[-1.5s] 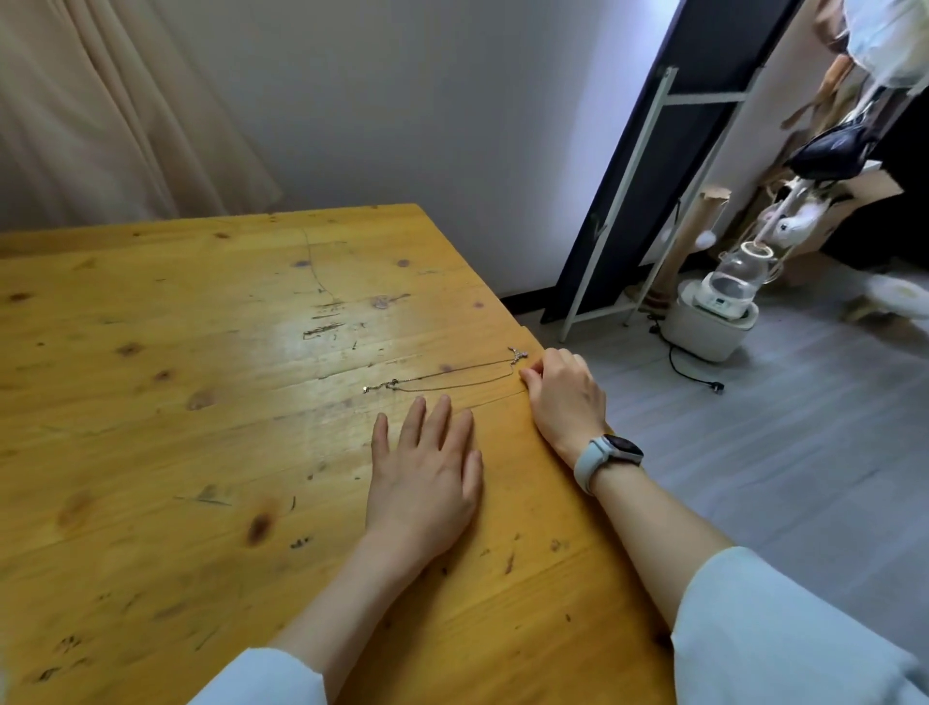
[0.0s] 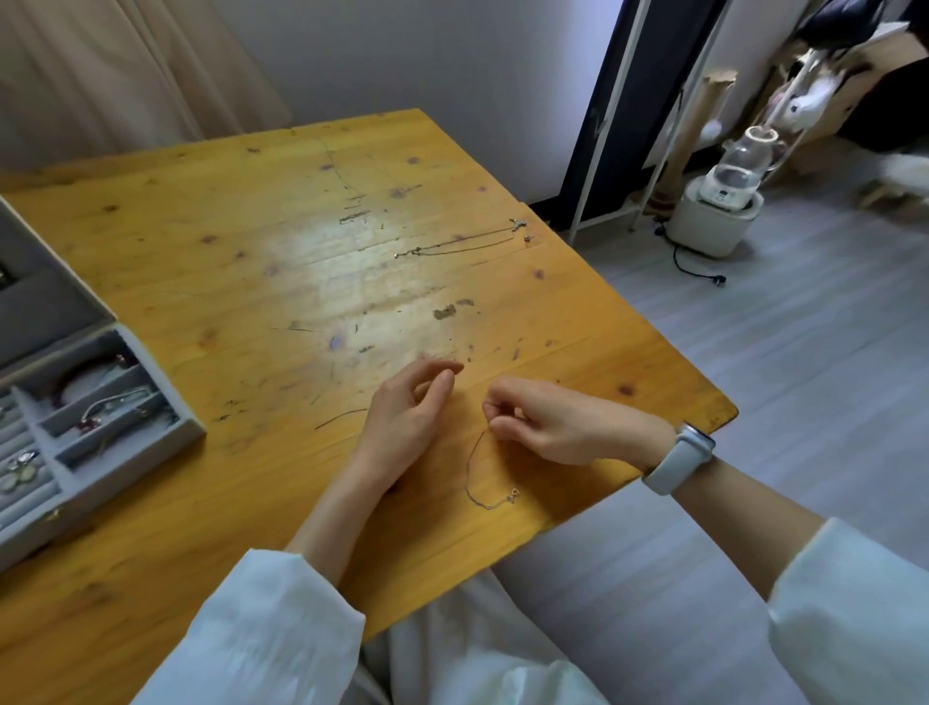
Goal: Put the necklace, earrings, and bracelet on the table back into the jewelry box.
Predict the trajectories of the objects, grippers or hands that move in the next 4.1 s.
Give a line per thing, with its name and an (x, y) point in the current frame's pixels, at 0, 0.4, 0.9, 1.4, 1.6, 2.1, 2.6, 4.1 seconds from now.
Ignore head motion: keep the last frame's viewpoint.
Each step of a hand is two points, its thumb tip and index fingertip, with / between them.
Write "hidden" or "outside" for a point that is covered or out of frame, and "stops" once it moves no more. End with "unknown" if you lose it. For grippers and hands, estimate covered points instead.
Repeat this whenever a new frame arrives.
thin chain bracelet: (480, 474) (488, 320) (527, 264) (530, 259) (529, 261) (529, 261) hidden hidden
gray jewelry box: (65, 400) (65, 400) (65, 400) (65, 400) (65, 400) (65, 400) outside outside
left hand: (455, 370)/(471, 361) (471, 328)/(495, 337) (498, 270)/(502, 270) (508, 275)/(499, 273) (512, 285)/(485, 254) (309, 314)/(304, 279) outside outside
right hand: (486, 422)/(493, 428) (495, 287)/(483, 282) (556, 243)/(548, 238) (573, 241)/(561, 236) (556, 265)/(553, 242) (391, 288)/(377, 273) outside (43, 518)/(21, 471)

